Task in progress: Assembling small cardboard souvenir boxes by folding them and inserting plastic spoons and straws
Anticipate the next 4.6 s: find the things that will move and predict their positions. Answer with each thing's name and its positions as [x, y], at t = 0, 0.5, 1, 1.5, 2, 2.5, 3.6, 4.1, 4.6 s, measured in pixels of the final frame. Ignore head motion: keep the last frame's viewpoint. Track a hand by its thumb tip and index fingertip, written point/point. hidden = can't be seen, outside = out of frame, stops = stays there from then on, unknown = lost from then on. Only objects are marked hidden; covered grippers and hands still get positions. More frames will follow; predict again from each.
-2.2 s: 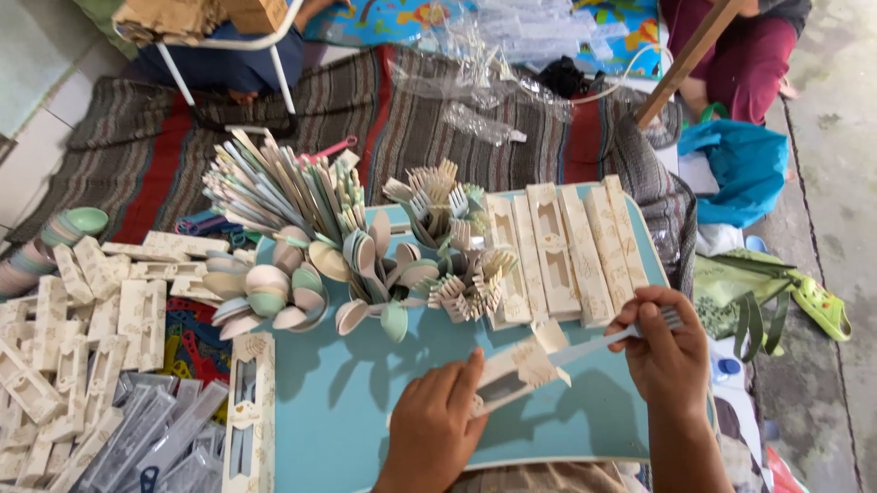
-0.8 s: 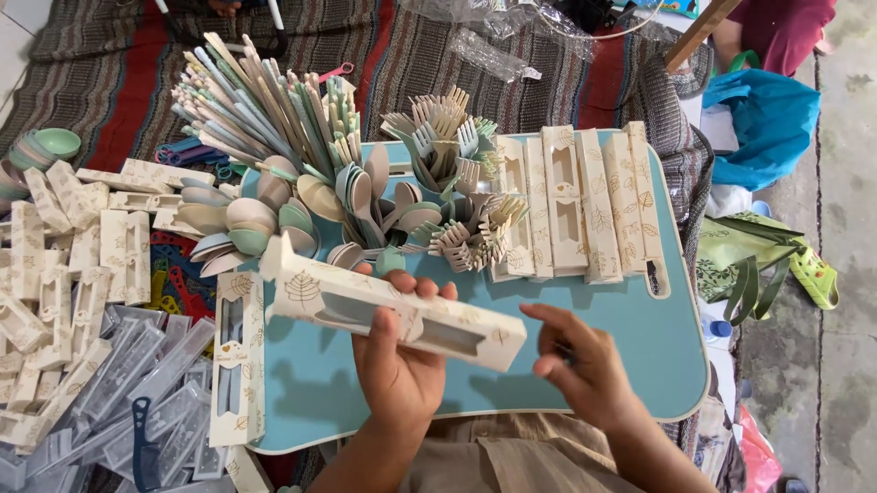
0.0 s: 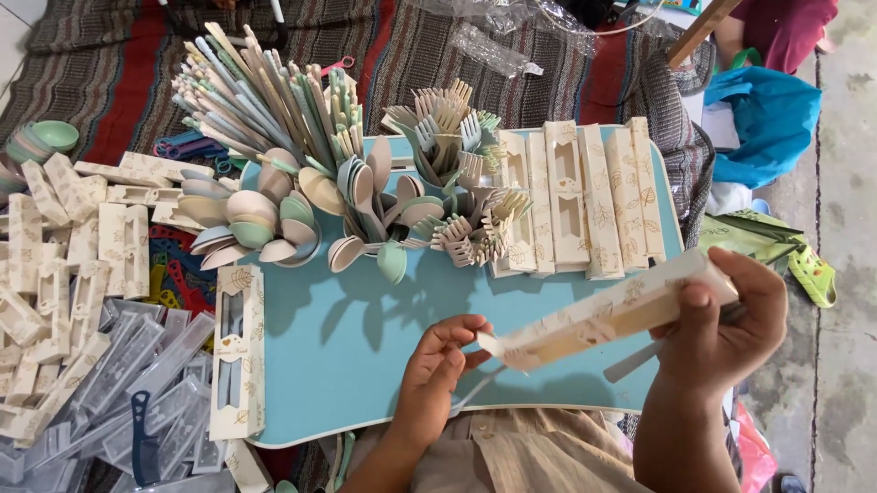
cream leaf-print cardboard window box: [610, 315] [650, 289] [542, 400] [551, 397] [541, 384] [465, 371] [410, 370] [412, 374] [423, 383]
light blue plastic spoon: [476, 390] [458, 335] [511, 355] [550, 314] [568, 341] [555, 384] [496, 395] [499, 398] [495, 389]
light blue plastic fork: [650, 353] [665, 334] hidden hidden hidden hidden [592, 350] [610, 373] [533, 361]
left hand: [461, 354]/[470, 339] [461, 356]/[458, 316] [497, 403]/[506, 412] [500, 391]/[517, 386] [530, 416]/[546, 356] [498, 409]/[488, 339] [466, 407]/[448, 339] [471, 407]/[448, 343] [483, 406]/[461, 350]
right hand: [702, 286]/[720, 267] [768, 300]/[778, 269] [560, 338]/[534, 309] [562, 345]/[534, 307] [586, 346]/[538, 337] [527, 367]/[527, 368] [540, 355]/[552, 332] [567, 363]/[576, 346] [510, 362]/[511, 323]

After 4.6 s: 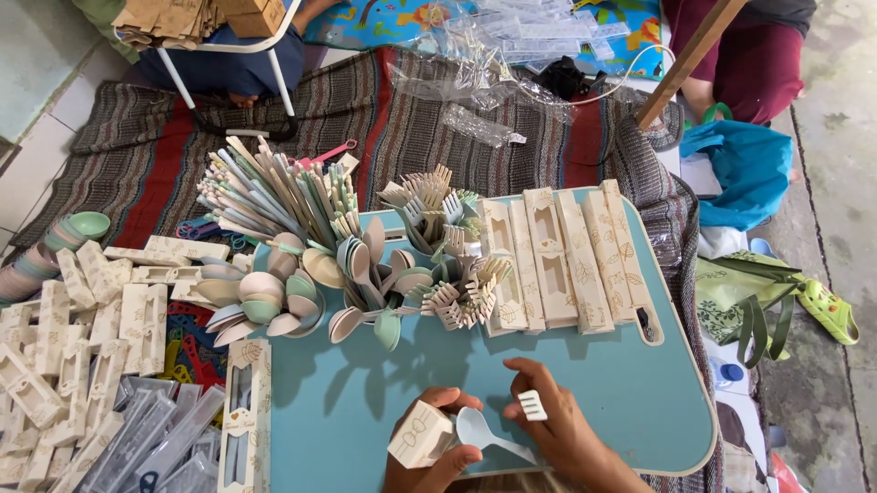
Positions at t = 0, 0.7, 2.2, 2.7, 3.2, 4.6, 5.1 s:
cream leaf-print cardboard window box: [423, 435] [410, 458] [338, 395] [353, 415] [349, 464] [340, 457] [344, 456]
light blue plastic spoon: [493, 438] [475, 437] [507, 382] [517, 394] [502, 400] [440, 444] [442, 446]
light blue plastic fork: [533, 408] [497, 426] [516, 381] [519, 391] [505, 397] [436, 441] [440, 443]
left hand: [483, 457]/[458, 401] [478, 465]/[440, 410] [287, 439]/[299, 351] [401, 449]/[403, 369] [482, 450]/[447, 386] [457, 466]/[419, 410] [462, 469]/[428, 410]
right hand: [511, 410]/[509, 371] [504, 433]/[495, 418] [522, 406]/[520, 399] [519, 412]/[511, 390] [522, 415]/[501, 389] [504, 459]/[504, 432] [503, 456]/[494, 433]

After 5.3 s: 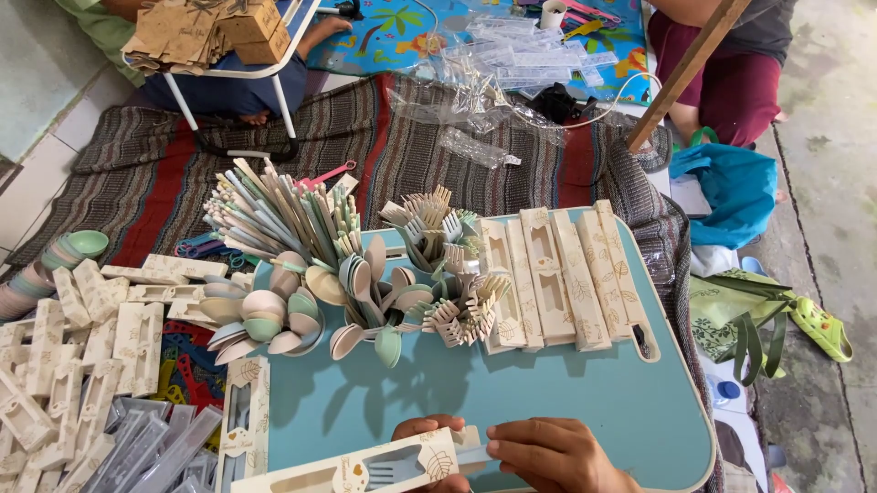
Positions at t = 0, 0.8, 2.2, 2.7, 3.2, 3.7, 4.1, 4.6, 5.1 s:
cream leaf-print cardboard window box: [348, 472] [417, 482] [505, 409] [500, 400] [506, 396] [499, 396] [504, 391] stops
left hand: [467, 487]/[432, 425] outside/[461, 436] [518, 432]/[507, 378] [518, 416]/[502, 382] [518, 420]/[491, 396] [506, 406]/[499, 389] [508, 405]/[500, 394] [518, 413]/[508, 393] [521, 409]/[508, 387]
right hand: [502, 468]/[492, 450] [498, 452]/[502, 439] [525, 400]/[515, 361] [512, 413]/[509, 394] [512, 394]/[514, 380] [505, 411]/[499, 405] [507, 403]/[505, 402] stops

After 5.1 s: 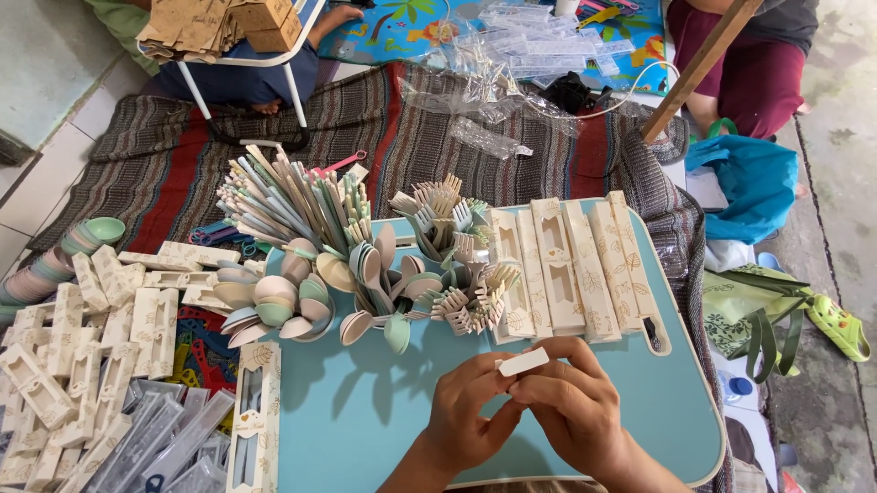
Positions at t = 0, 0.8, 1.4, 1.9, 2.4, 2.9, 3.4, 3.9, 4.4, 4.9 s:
cream leaf-print cardboard window box: [517, 377] [521, 379] [523, 388] [528, 391] [530, 395] [535, 398] [537, 396] [538, 397] [529, 401] [542, 386]
left hand: [527, 397]/[514, 374] [523, 393]/[523, 378] [529, 399]/[525, 384] [532, 403]/[529, 389] [532, 401]/[528, 393] [535, 401]/[533, 394] [537, 401]/[536, 391] [537, 401]/[534, 395] [529, 406]/[509, 360] [500, 414]/[500, 383]
right hand: [514, 393]/[515, 393] [517, 394]/[519, 396] [517, 399]/[522, 405] [518, 403]/[525, 409] [521, 404]/[528, 408] [525, 403]/[533, 413] [526, 403]/[536, 412] [528, 405]/[537, 413] [541, 408]/[543, 421] [596, 384]/[594, 385]

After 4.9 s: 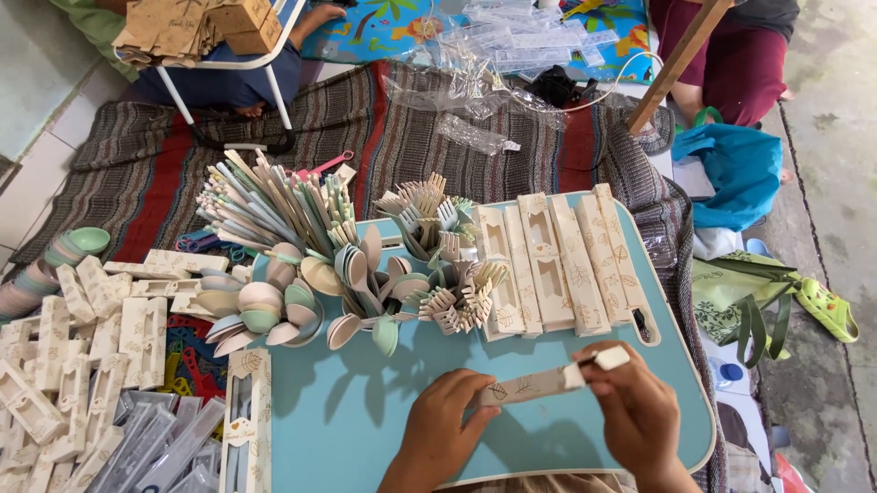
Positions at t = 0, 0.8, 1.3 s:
cream leaf-print cardboard window box: [534, 385] [484, 387] [487, 394]
left hand: [493, 414]/[492, 384] [436, 412]/[431, 387] [438, 420]/[435, 393]
right hand: [588, 382]/[586, 384] [535, 390]/[527, 386] [549, 396]/[541, 406]

